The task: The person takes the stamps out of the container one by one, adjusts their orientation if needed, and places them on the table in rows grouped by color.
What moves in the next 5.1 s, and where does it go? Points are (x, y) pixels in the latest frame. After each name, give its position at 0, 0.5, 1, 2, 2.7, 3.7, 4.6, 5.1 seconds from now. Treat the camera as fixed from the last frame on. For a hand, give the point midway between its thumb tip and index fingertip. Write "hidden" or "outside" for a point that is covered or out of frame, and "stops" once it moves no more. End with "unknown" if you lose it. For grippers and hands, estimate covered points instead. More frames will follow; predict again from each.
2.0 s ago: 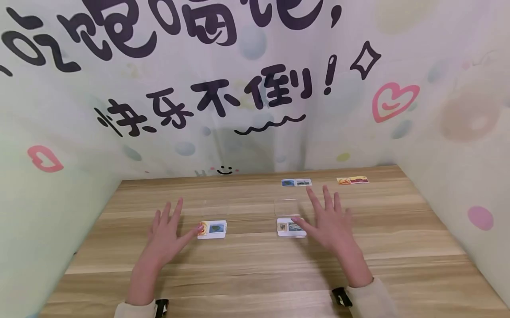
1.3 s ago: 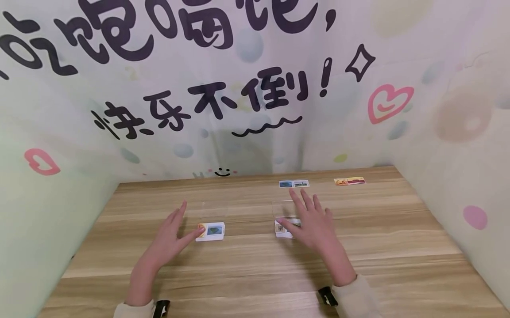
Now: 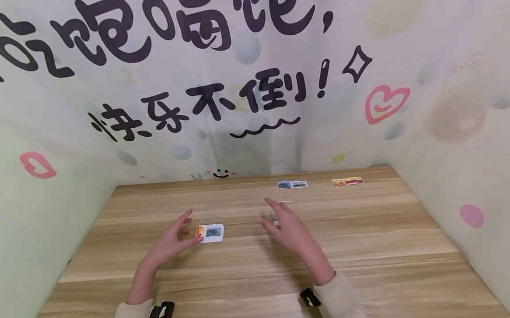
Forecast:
right hand: (262, 209) (251, 211) (241, 216) (232, 224) (224, 225) stops

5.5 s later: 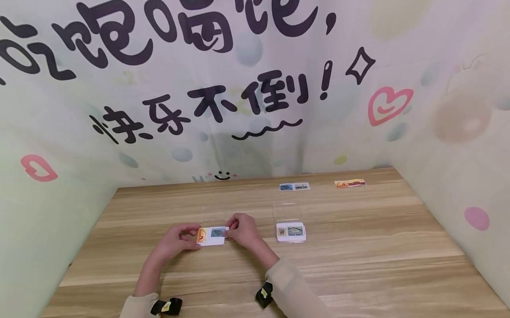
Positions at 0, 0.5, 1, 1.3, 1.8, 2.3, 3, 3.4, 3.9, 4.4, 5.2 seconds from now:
blue-green postage stamp: (218, 233) (219, 233) (219, 233) (220, 232) (223, 232) (224, 232) (224, 231) (225, 229) (227, 226) (227, 222) (230, 216)
right hand: (225, 231) (225, 230) (225, 229) (226, 229) (228, 228) (228, 228) (229, 227) (230, 225) (232, 222) (233, 218) (236, 213)

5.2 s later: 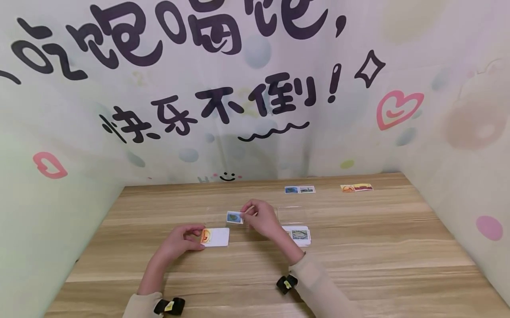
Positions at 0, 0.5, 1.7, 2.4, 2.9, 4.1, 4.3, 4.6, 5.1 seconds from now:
blue-green postage stamp: (234, 217) (236, 214) (238, 203) (243, 195) (245, 192) (254, 180) (256, 178) (258, 176) (262, 174)
right hand: (240, 214) (241, 211) (245, 200) (249, 193) (251, 190) (261, 179) (263, 177) (265, 175) (269, 172)

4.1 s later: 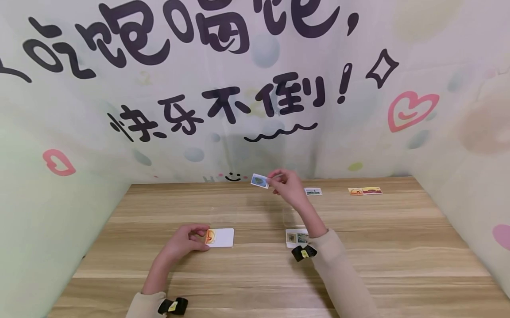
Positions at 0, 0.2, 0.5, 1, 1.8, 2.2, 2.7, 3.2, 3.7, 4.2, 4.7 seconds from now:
blue-green postage stamp: (260, 181) (262, 179) (264, 177) (268, 175) (274, 175) (275, 177) (277, 179) (278, 182) (280, 184) stops
right hand: (267, 180) (269, 178) (271, 176) (275, 174) (281, 175) (282, 176) (284, 177) (285, 180) (286, 182) stops

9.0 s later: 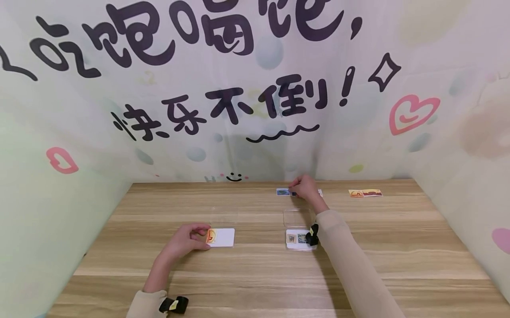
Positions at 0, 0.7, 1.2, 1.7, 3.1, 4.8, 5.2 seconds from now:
right hand: (289, 189) (289, 188) (289, 187) (288, 187) (279, 190) (259, 196) (253, 199)

